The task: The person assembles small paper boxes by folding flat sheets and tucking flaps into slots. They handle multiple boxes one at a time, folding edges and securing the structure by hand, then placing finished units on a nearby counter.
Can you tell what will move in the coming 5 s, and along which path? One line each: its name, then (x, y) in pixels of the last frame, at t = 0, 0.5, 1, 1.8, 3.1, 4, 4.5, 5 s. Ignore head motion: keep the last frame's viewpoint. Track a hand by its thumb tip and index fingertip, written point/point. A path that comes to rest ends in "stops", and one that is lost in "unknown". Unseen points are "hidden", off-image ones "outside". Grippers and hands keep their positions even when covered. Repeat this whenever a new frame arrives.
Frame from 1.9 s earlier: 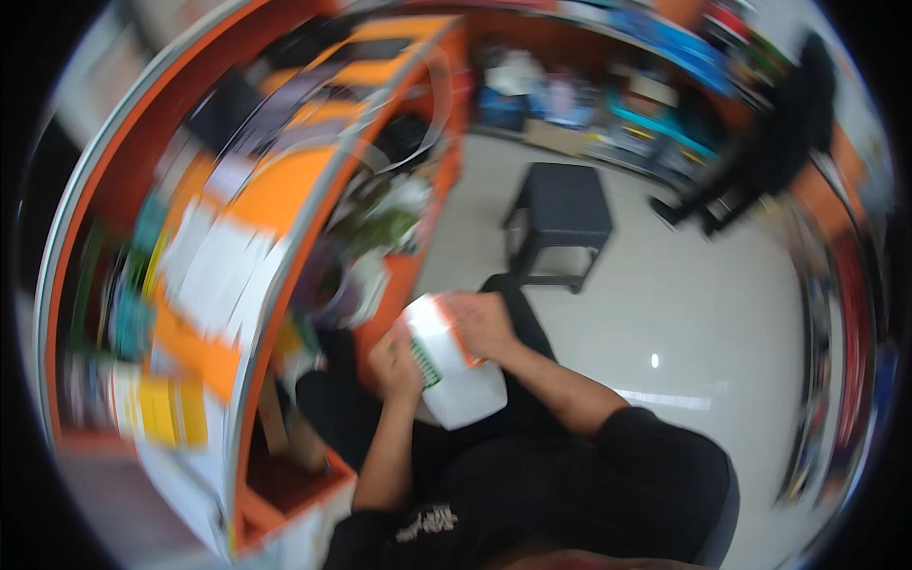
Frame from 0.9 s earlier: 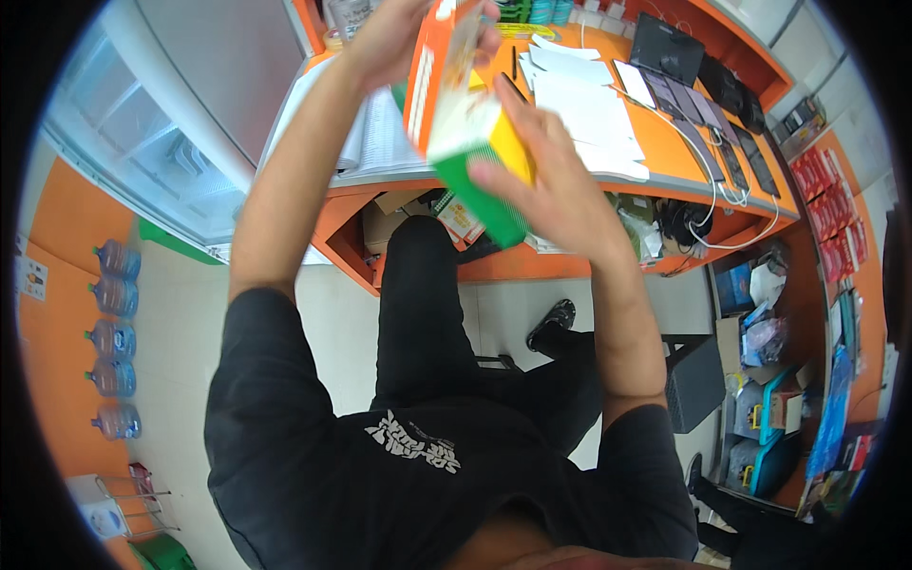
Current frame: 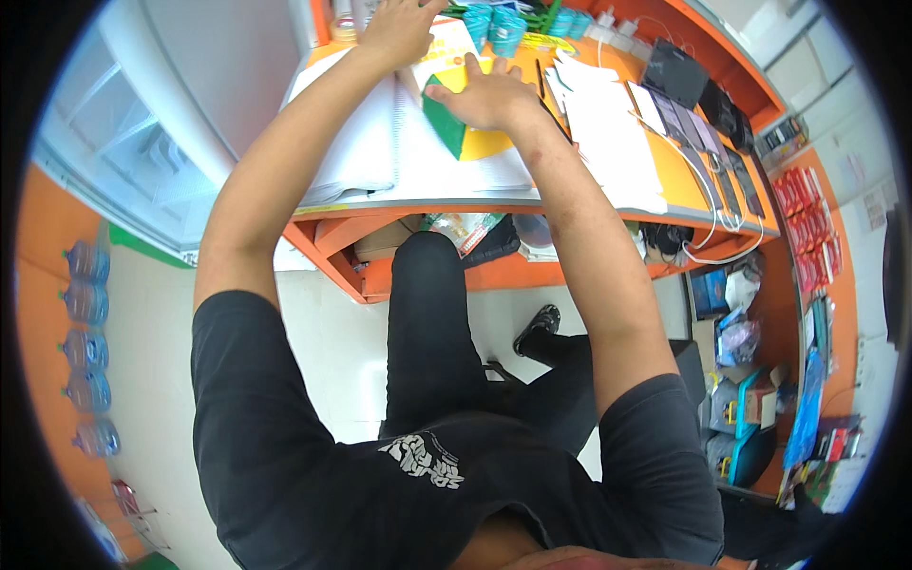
folded yellow, green and orange paper box: (459, 97) (459, 98) (446, 98) (498, 94) stops
printed flat paper box sheet: (606, 125) (606, 125) (606, 125) (611, 94) (685, 397) (638, 310) (640, 317) (632, 335)
left hand: (439, 35)/(437, 5) (443, 46)/(440, 39) (428, 57)/(423, 64) (592, 85)/(581, 106) (663, 394)/(680, 367) (620, 309)/(619, 307) (641, 309)/(639, 299) (622, 361)/(633, 347)
right hand: (433, 92)/(473, 55) (422, 77)/(469, 45) (548, 138)/(561, 134) (619, 124)/(611, 120) (751, 359)/(754, 352) (604, 358)/(629, 339) (650, 342)/(650, 342) (660, 343)/(653, 345)

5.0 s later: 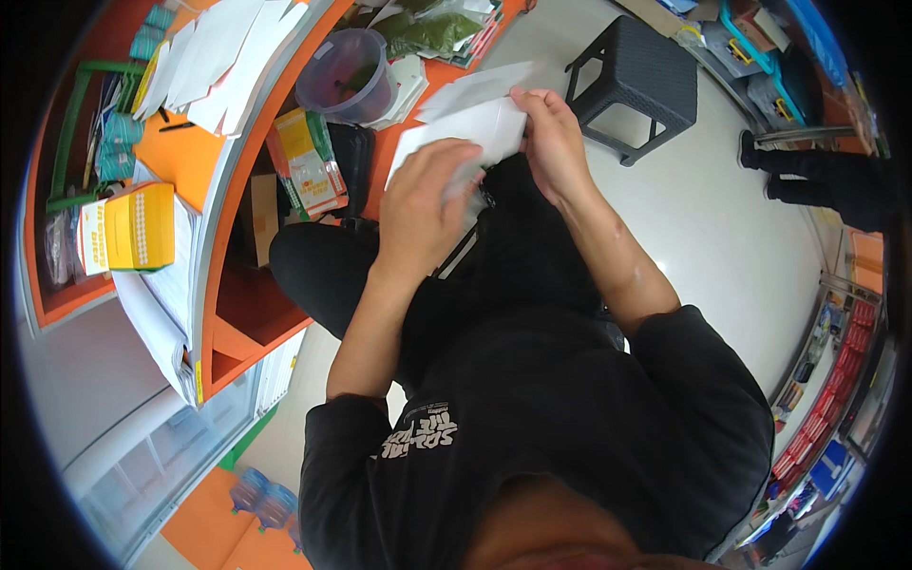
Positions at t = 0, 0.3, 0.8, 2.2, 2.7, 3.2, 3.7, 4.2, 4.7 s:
printed flat paper box sheet: (463, 131) (448, 170) (441, 165) (415, 202) (447, 148) (439, 134) (415, 128) (398, 145) (412, 127)
left hand: (478, 176)/(471, 148) (425, 164)/(418, 156) (408, 212)/(403, 207) (434, 191)/(440, 185) (466, 162)/(455, 128) (409, 129)/(413, 121) (419, 147)/(419, 138) (400, 150)/(395, 134) (452, 226)/(448, 185)
right hand: (520, 90)/(520, 99) (462, 140)/(453, 125) (519, 81)/(543, 76) (470, 156)/(460, 137) (458, 126)/(471, 106) (454, 115)/(454, 105) (433, 133)/(433, 123) (423, 149)/(412, 141) (440, 89)/(440, 83)

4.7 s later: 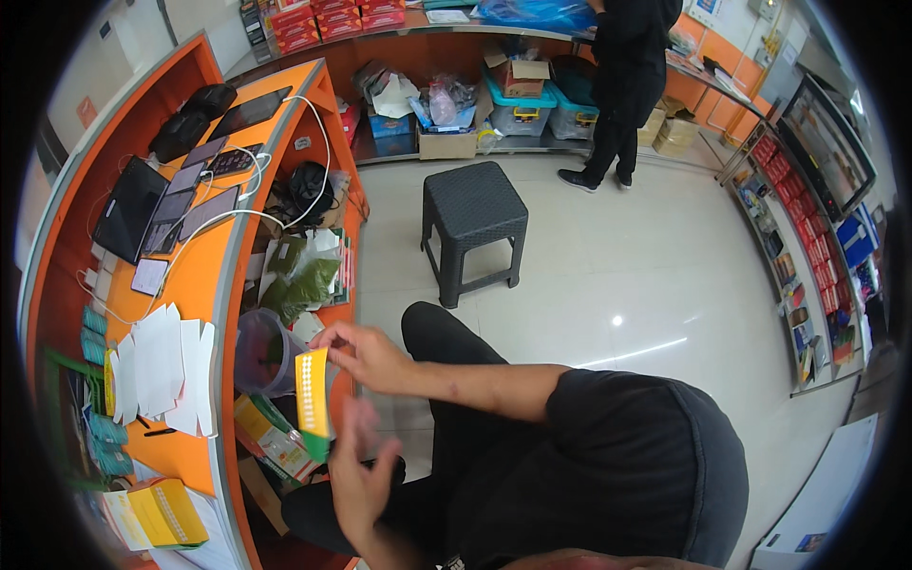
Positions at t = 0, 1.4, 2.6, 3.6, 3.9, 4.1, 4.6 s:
printed flat paper box sheet: (325, 388) (339, 431) (355, 406) (355, 426) (318, 394) (330, 384) (305, 396)
left hand: (391, 438)/(372, 413) (299, 431)/(299, 435) (305, 441)/(313, 429) (321, 441)/(316, 432) (364, 424)/(355, 418) (392, 424)/(382, 413) (313, 388)/(326, 390)
right hand: (325, 354)/(323, 349) (335, 426)/(328, 413) (328, 434)/(325, 424) (328, 405)/(325, 395) (357, 358)/(366, 341) (366, 373)/(360, 349) (370, 411)/(351, 403)

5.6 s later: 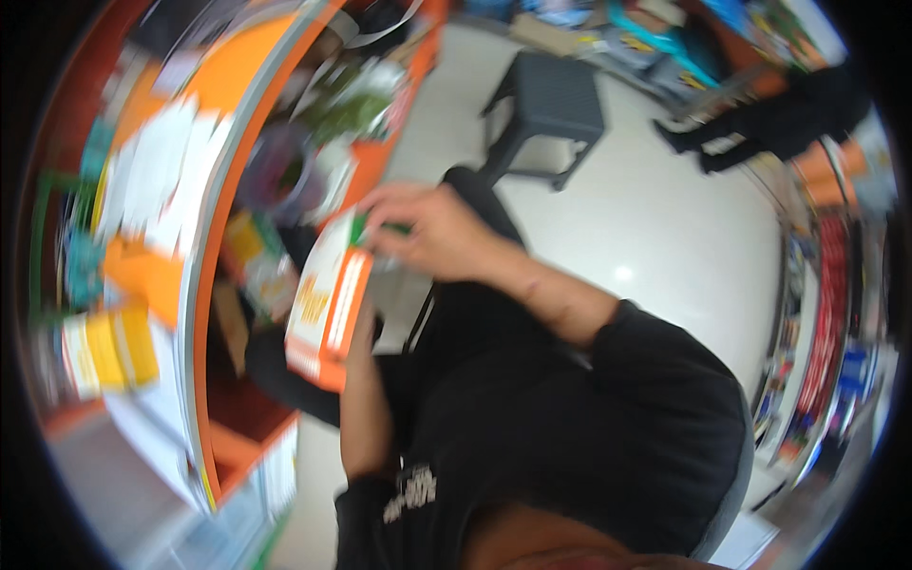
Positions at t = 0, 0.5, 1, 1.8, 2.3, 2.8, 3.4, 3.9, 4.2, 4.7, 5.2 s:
printed flat paper box sheet: (335, 292) (298, 264) (360, 251) (312, 263) (326, 276) (323, 274) (314, 295) (404, 269) (413, 295) (356, 280) (356, 264)
left hand: (355, 256)/(347, 241) (337, 246)/(333, 237) (342, 264)/(337, 244) (307, 268)/(308, 260) (329, 272)/(317, 258) (316, 268)/(309, 258) (320, 269)/(309, 254) (404, 365)/(390, 308) (393, 313)/(370, 299) (303, 274)/(307, 273) (320, 282)/(321, 285)
right hand: (377, 241)/(376, 233) (366, 273)/(347, 251) (368, 260)/(364, 229) (342, 260)/(334, 248) (346, 270)/(340, 263) (338, 270)/(331, 255) (338, 282)/(327, 267) (345, 239)/(346, 230) (341, 269)/(337, 262) (344, 280)/(342, 268) (349, 288)/(350, 278)

